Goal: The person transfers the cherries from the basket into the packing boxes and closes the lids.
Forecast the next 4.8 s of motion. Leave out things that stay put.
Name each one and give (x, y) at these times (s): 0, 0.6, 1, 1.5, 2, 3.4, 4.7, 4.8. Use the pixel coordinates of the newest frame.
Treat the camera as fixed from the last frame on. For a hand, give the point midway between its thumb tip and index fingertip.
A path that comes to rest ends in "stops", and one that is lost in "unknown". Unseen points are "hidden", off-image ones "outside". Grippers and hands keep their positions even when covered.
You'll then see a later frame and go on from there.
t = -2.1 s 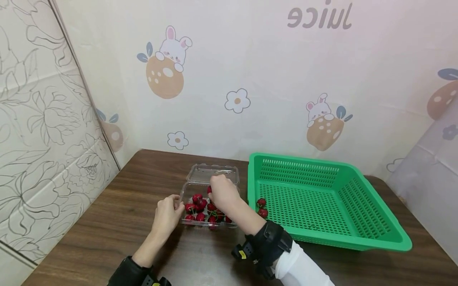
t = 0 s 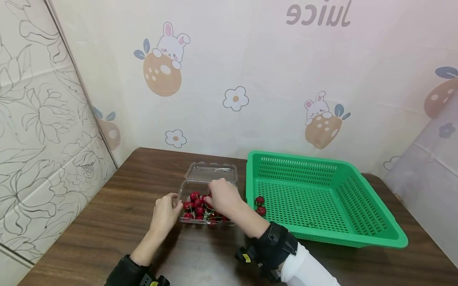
pair of red cherries: (260, 206) (260, 206) (260, 206) (260, 206) (260, 206) (259, 205) (260, 187) (257, 187)
right hand: (215, 200) (237, 191) (257, 189) (266, 196) (264, 201) (262, 207) (268, 193) (265, 194)

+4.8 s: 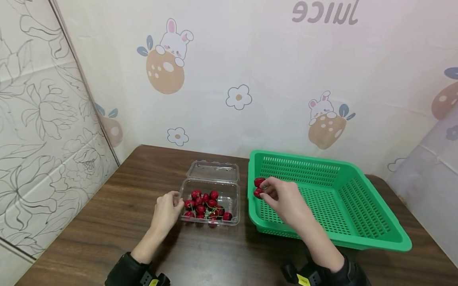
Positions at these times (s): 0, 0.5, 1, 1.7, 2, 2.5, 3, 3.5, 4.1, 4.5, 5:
pair of red cherries: (259, 188) (236, 193) (222, 202) (225, 198) (228, 198) (226, 200) (225, 201) stops
right hand: (268, 195) (244, 201) (227, 208) (227, 207) (228, 207) (228, 208) (226, 207) (229, 206) (255, 204) (274, 202) (293, 209)

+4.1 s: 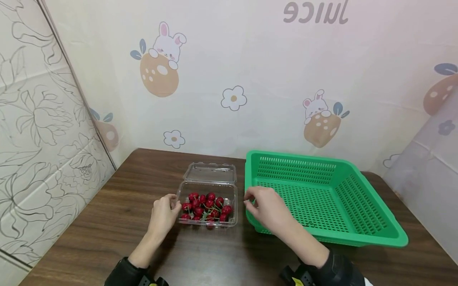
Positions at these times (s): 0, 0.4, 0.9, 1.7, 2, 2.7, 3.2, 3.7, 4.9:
pair of red cherries: hidden hidden hidden hidden hidden hidden (298, 224) (298, 215) (280, 193)
right hand: (252, 205) (271, 202) (290, 208) (308, 223) (313, 226) (315, 227) (315, 224) (316, 218) (301, 197)

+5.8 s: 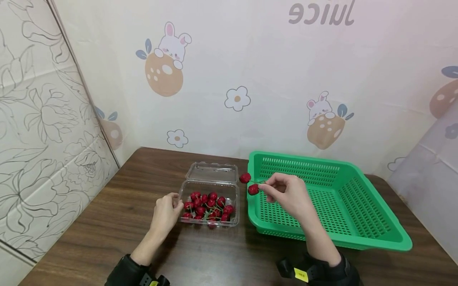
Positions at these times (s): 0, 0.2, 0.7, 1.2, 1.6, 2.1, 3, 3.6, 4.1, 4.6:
clear plastic clamshell box: (210, 197) (210, 197) (210, 197) (210, 197) (210, 197) (210, 197) (210, 197) (210, 197) (208, 198) (202, 204)
pair of red cherries: (249, 184) (241, 183) (226, 182) (216, 183) (216, 187) (217, 191) (215, 194) (214, 197) (213, 198) (209, 204)
left hand: (186, 200) (186, 200) (186, 200) (186, 200) (186, 200) (186, 200) (186, 200) (186, 200) (184, 202) (176, 209)
right hand: (269, 190) (260, 190) (243, 188) (230, 187) (228, 189) (229, 193) (225, 203) (226, 205) (225, 206) (230, 221)

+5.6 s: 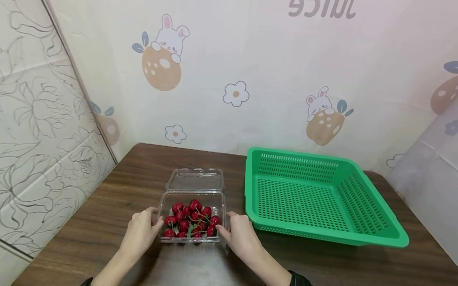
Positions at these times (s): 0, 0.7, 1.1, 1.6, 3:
left hand: (165, 216) (166, 200) (169, 185) (172, 187) (164, 179)
right hand: (228, 222) (228, 222) (227, 222) (227, 222) (231, 201)

